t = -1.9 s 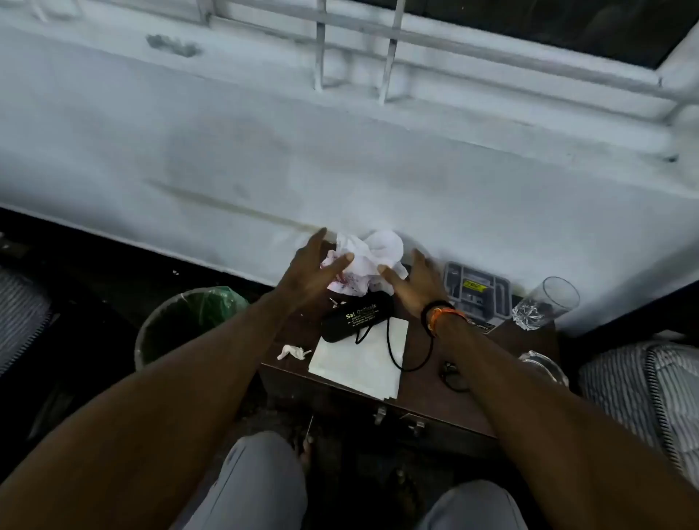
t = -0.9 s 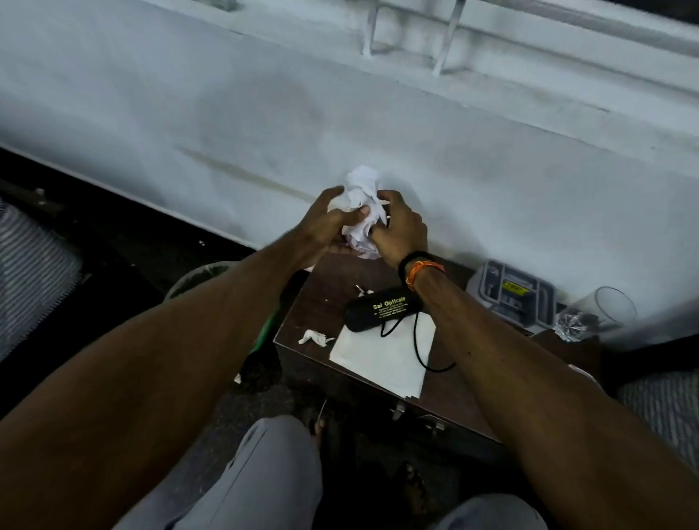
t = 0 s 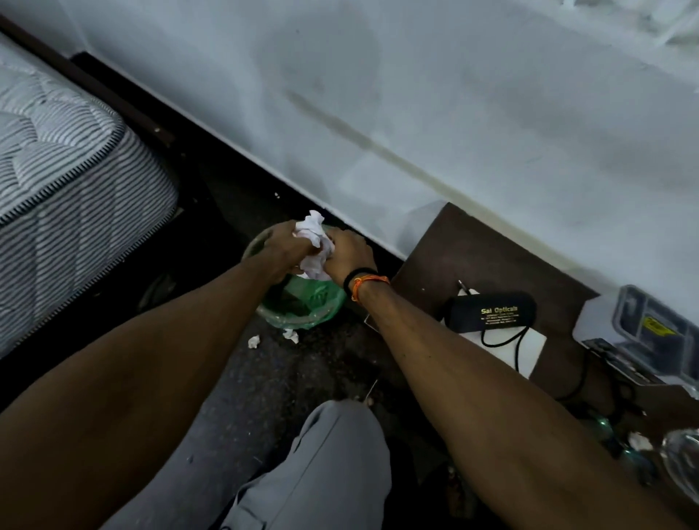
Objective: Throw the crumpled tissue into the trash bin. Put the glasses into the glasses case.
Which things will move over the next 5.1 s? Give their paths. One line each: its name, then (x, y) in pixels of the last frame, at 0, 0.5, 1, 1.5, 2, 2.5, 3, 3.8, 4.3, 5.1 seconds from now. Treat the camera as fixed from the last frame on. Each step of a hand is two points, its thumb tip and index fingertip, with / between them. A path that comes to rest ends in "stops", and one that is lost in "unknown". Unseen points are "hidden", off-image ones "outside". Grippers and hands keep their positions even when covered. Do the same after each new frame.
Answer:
large crumpled white tissue: (315, 245) (299, 293) stops
small twisted tissue scrap: (404, 328) (404, 328) (404, 328) (416, 328) (430, 318) hidden hidden hidden hidden hidden
small white tissue wad: (640, 441) (640, 441) (640, 441) (640, 441) (640, 441) hidden hidden (665, 409) (595, 350) (347, 278)
left hand: (320, 246)/(324, 235) (300, 264)/(281, 242) (378, 285)/(387, 279) (425, 350)/(420, 323) (437, 331)/(433, 326) (538, 355)/(551, 358) (555, 362)/(580, 361) (557, 363)/(588, 342) (518, 324)/(535, 326) (307, 278)/(316, 277)
right hand: (326, 256)/(327, 243) (331, 266)/(329, 249) (445, 267)/(434, 234) (531, 338)/(516, 313) (601, 377)/(582, 350) (660, 430)/(648, 406) (643, 439)/(641, 433) (687, 431)/(671, 413) (603, 362)/(598, 354) (350, 280)/(346, 279)

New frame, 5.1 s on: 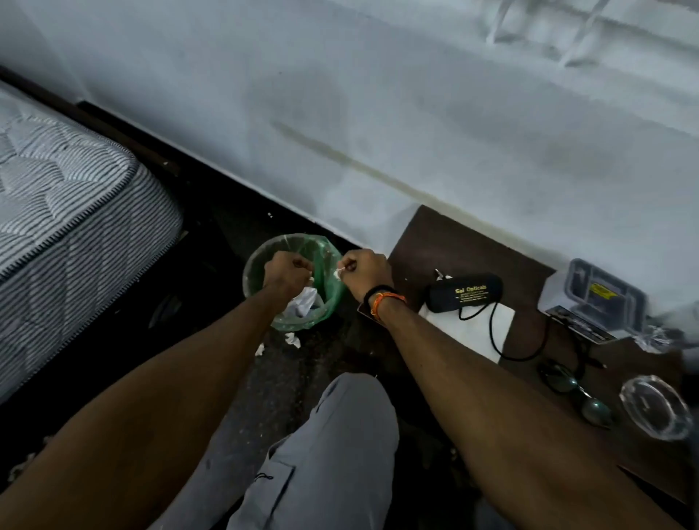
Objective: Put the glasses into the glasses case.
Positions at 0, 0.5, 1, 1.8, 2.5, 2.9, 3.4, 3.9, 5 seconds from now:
small white tissue wad: (339, 272) (306, 276) hidden hidden hidden hidden hidden hidden hidden
small white tissue scrap: (293, 340) (293, 340) (293, 340) (290, 344) (281, 356) (290, 303) (310, 284) hidden hidden
left hand: (305, 276)/(312, 274) (294, 276)/(301, 257) (265, 324)/(258, 325) (264, 350)/(262, 332) (256, 352)/(252, 357) (255, 303)/(254, 314) (272, 284)/(279, 284) (366, 278)/(373, 277) (462, 310)/(462, 276)
right hand: (342, 273)/(338, 272) (321, 270)/(315, 254) (297, 338)/(293, 342) (292, 361)/(288, 351) (284, 358)/(285, 361) (281, 305)/(281, 310) (317, 282)/(308, 284) (404, 289)/(394, 286) (516, 299)/(511, 289)

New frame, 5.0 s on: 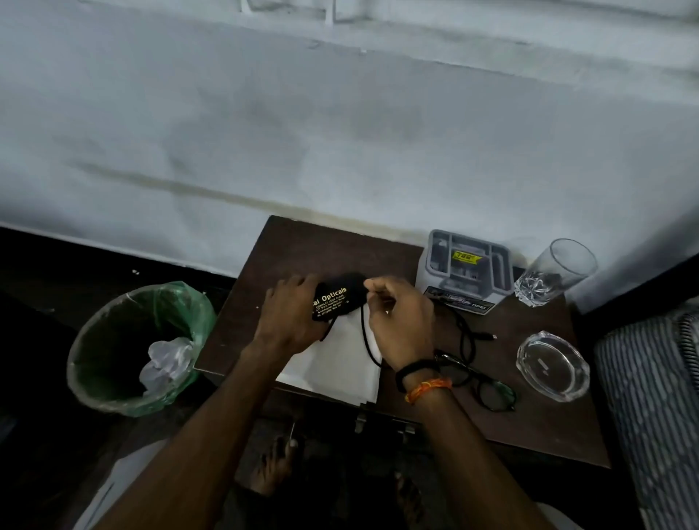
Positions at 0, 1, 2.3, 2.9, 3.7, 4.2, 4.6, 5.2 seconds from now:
black glasses case: (334, 297) (358, 275) (359, 247) (349, 249) (372, 274) (372, 272) (364, 258) (353, 267)
dark-framed glasses: (476, 381) (476, 381) (476, 381) (469, 378) (420, 245) (374, 275) (372, 266) hidden
left hand: (328, 324)/(320, 283) (353, 279)/(332, 246) (353, 273)/(319, 197) (347, 268)/(311, 206) (372, 301)/(349, 224) (381, 307)/(361, 224) (361, 280)/(330, 208) (339, 249)/(341, 242)
right hand: (373, 294)/(364, 284) (370, 275)/(377, 261) (484, 299)/(488, 313) (466, 392)/(473, 375) (416, 275)/(436, 272) (394, 292)/(391, 281) (457, 221)/(451, 216) (401, 256)/(398, 260)

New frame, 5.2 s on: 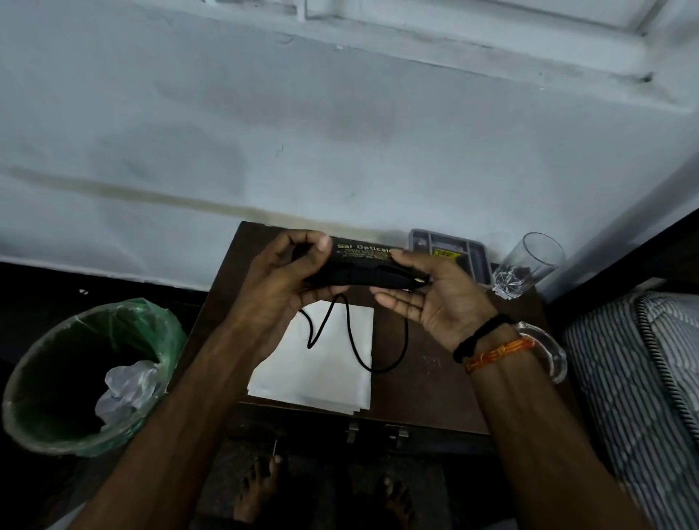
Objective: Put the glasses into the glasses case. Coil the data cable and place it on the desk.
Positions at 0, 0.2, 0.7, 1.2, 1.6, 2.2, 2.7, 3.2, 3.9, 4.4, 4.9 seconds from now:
black glasses case: (358, 266) (354, 269) (334, 268) (292, 250) stops
black data cable: (382, 369) (382, 369) (382, 369) (382, 369) (339, 307) (376, 268) (372, 266) (321, 293) (356, 271) (312, 273) (326, 267)
left hand: (328, 251)/(327, 243) (323, 267)/(319, 250) (316, 294)/(310, 286) (293, 322)/(285, 309) (285, 334)/(284, 301) (329, 286)/(325, 301) (343, 273)/(365, 255) (305, 237)/(321, 222) (355, 276)/(367, 306) (312, 237)/(344, 231) (321, 247)/(343, 233)
right hand: (390, 255)/(386, 259) (380, 268)/(382, 256) (363, 263)/(371, 256) (352, 281)/(357, 261) (355, 322)/(318, 301) (390, 233)/(385, 215) (370, 274)/(357, 256) (335, 308)/(350, 332) (360, 261)/(360, 271) (348, 283)/(332, 285) (341, 282)/(334, 285)

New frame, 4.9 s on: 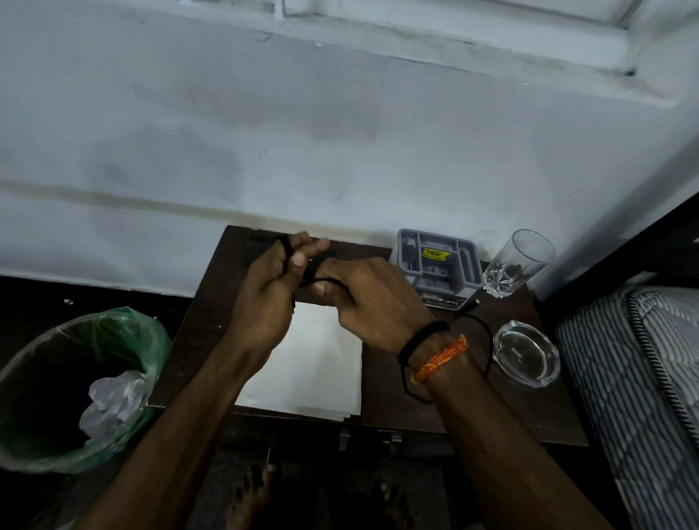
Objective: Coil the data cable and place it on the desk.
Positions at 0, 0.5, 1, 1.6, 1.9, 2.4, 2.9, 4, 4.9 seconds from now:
black data cable: (311, 270) (322, 275) (308, 275) (319, 270) (330, 281) (306, 273) (322, 275) (315, 264) (336, 284)
left hand: (304, 250)/(326, 234) (332, 265)/(346, 287) (311, 253)/(331, 243) (327, 282)/(339, 274) (341, 279)/(355, 305) (311, 248)/(339, 243) (333, 272)/(337, 293) (299, 235)/(331, 246) (332, 267)/(340, 300)
right hand: (326, 285)/(319, 288) (354, 251)/(345, 256) (333, 303)/(331, 313) (339, 300)/(335, 301) (360, 255)/(363, 263) (336, 295)/(329, 305) (330, 274)/(331, 279) (349, 277)/(340, 296) (339, 294)/(337, 293)

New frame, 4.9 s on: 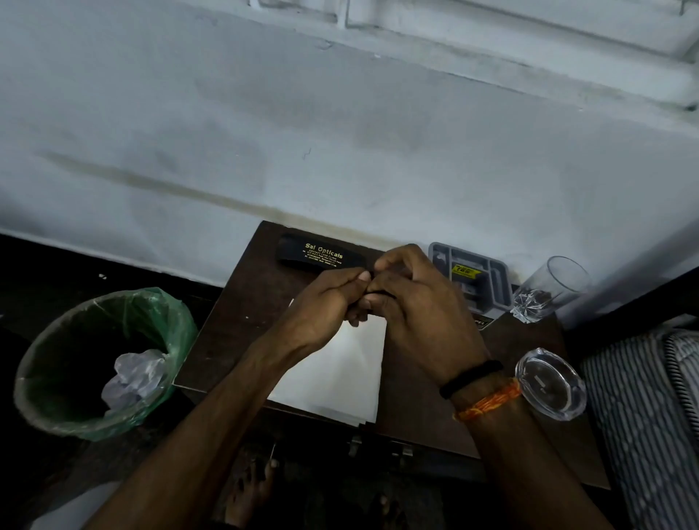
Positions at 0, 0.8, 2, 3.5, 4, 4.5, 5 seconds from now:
black data cable: (367, 290) (365, 295) (373, 294) (345, 278) (346, 280) (358, 287) (368, 303)
left hand: (367, 272)/(371, 306) (367, 276)/(378, 269) (367, 273)/(387, 268) (329, 260)/(340, 260) (336, 265)/(349, 273) (347, 266)/(359, 254) (369, 295)/(378, 285)
right hand: (371, 300)/(369, 298) (379, 280)/(381, 289) (397, 276)/(393, 268) (397, 276)/(391, 267) (349, 298)/(349, 288) (410, 245)/(409, 248) (406, 281)/(396, 277)

